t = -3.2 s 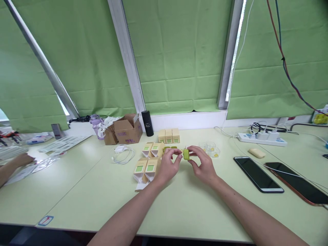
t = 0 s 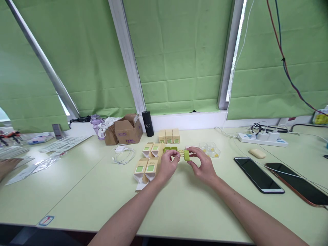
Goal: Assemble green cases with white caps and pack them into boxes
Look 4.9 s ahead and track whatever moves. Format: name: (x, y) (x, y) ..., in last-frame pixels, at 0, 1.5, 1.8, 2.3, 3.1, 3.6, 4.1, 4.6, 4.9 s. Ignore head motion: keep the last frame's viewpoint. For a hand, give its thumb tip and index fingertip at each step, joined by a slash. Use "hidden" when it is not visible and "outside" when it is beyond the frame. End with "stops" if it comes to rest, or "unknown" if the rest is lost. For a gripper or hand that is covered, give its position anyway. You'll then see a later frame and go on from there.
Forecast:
left hand: (179, 154)/(180, 158) (184, 161)/(184, 152) (184, 161)/(184, 152) (184, 160)/(184, 151) (184, 160)/(184, 151) (184, 160)/(184, 150) (183, 159)/(183, 149) (182, 154)/(181, 150) (182, 154)/(183, 154)
right hand: (190, 160)/(187, 150) (190, 161)/(183, 156) (190, 161)/(183, 156) (190, 160)/(183, 156) (190, 160)/(183, 157) (190, 160)/(183, 155) (189, 160)/(185, 154) (191, 159)/(188, 148) (192, 158)/(187, 149)

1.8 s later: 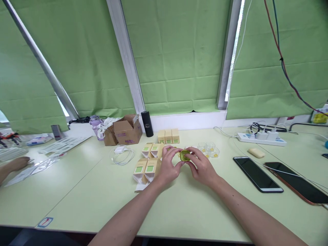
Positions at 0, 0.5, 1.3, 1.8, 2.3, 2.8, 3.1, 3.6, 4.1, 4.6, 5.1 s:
left hand: (184, 161)/(184, 152) (183, 160)/(183, 151) (183, 160)/(183, 151) (184, 160)/(184, 150) (182, 159)/(182, 149) (181, 154)/(181, 151) (182, 154)/(182, 154) (180, 151)/(182, 163) (178, 150)/(181, 163) (181, 156)/(180, 149) (186, 159)/(182, 147)
right hand: (190, 161)/(182, 156) (189, 160)/(182, 156) (189, 160)/(182, 157) (190, 160)/(182, 155) (188, 160)/(184, 154) (190, 159)/(187, 148) (192, 158)/(186, 149) (188, 161)/(185, 149) (187, 160)/(185, 150) (191, 153)/(187, 148) (194, 151)/(190, 149)

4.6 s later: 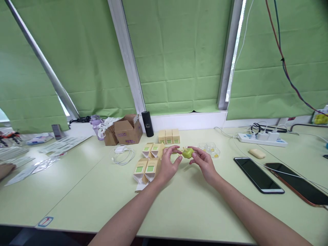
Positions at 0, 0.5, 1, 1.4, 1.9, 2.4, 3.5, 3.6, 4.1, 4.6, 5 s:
green case with yellow loop: (188, 153) (189, 154) (187, 155) (179, 150) stops
left hand: (181, 157)/(180, 149) (186, 159)/(183, 147) (187, 159)/(186, 149) (183, 154)/(178, 146) stops
right hand: (192, 153)/(188, 148) (194, 151)/(190, 149) (195, 149)/(191, 150) (199, 153)/(195, 149) (201, 154)/(196, 153) (196, 150)/(196, 147) (194, 154)/(194, 149) (193, 154)/(194, 150) (191, 153)/(191, 150) (192, 154)/(191, 147) (190, 155)/(190, 150)

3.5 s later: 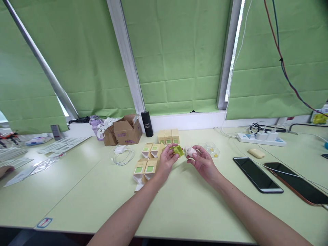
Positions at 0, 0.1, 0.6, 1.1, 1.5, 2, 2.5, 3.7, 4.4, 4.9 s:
white rounded cap: (191, 152) (191, 152) (192, 155) (190, 151) (188, 152) (187, 154) (187, 155) (188, 154) (183, 154) (185, 157)
left hand: (181, 154)/(177, 146) (181, 154)/(178, 146) (182, 155)/(178, 146) (181, 155)/(178, 146) (182, 154)/(180, 146) (184, 157)/(182, 148) (186, 157)/(183, 149) (186, 158)/(183, 146) (183, 155)/(180, 145) (184, 156)/(184, 147)
right hand: (193, 154)/(193, 149) (192, 154)/(193, 150) (190, 153)/(191, 150) (191, 154)/(190, 147) (190, 155)/(189, 150) (188, 154)/(187, 152) (187, 154)/(186, 152) (188, 153)/(187, 149) (185, 158)/(186, 152) (186, 161)/(182, 153)

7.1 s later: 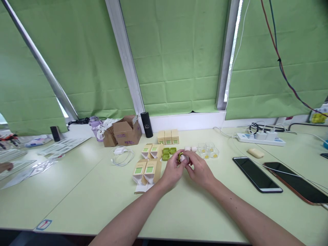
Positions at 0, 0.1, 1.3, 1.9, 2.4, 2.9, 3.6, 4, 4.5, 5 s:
green case with yellow loop: (180, 158) (180, 158) (180, 157) (180, 157) (181, 158) (182, 155) (185, 153) (185, 155) (186, 157) (184, 154)
left hand: (188, 159)/(185, 150) (188, 158)/(185, 150) (188, 158)/(186, 151) (188, 157)/(186, 150) (189, 160)/(186, 149) (185, 158)/(184, 148) (180, 152)/(180, 149) (181, 158)/(180, 147) (183, 162)/(187, 152) (184, 159)/(183, 150)
right hand: (188, 163)/(181, 154) (187, 164)/(181, 155) (188, 161)/(181, 155) (188, 161)/(181, 155) (188, 162)/(181, 154) (188, 161)/(186, 147) (189, 154)/(190, 149) (190, 152)/(189, 150) (190, 151)/(188, 152) (193, 149)/(190, 152)

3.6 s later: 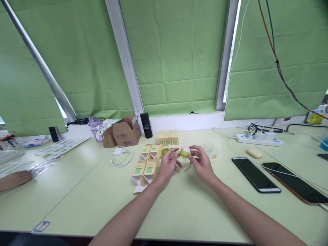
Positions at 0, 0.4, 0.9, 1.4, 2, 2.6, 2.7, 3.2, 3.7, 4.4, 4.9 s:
green case with yellow loop: (184, 154) (184, 155) (185, 158) (183, 154) (178, 150) (175, 147) stops
clear plastic cover with yellow spot: hidden hidden hidden hidden (203, 152) (195, 158) (189, 163) (184, 167) (182, 162) (187, 153) (185, 157)
left hand: (180, 152)/(179, 149) (180, 159)/(180, 147) (182, 162)/(187, 153) (184, 160)/(183, 151) (181, 153)/(178, 148) (175, 149)/(178, 151) (174, 149)/(178, 151) (172, 148)/(175, 150) (171, 148)/(172, 150) (171, 148)/(172, 150) (173, 149)/(175, 150)
right hand: (189, 154)/(189, 149) (189, 153)/(189, 150) (189, 152)/(188, 153) (192, 150)/(189, 153) (209, 148)/(208, 148) (200, 162)/(197, 161) (194, 166)/(191, 166) (189, 173)/(184, 159) (183, 168)/(181, 157) (192, 151)/(191, 154) (187, 158)/(188, 152)

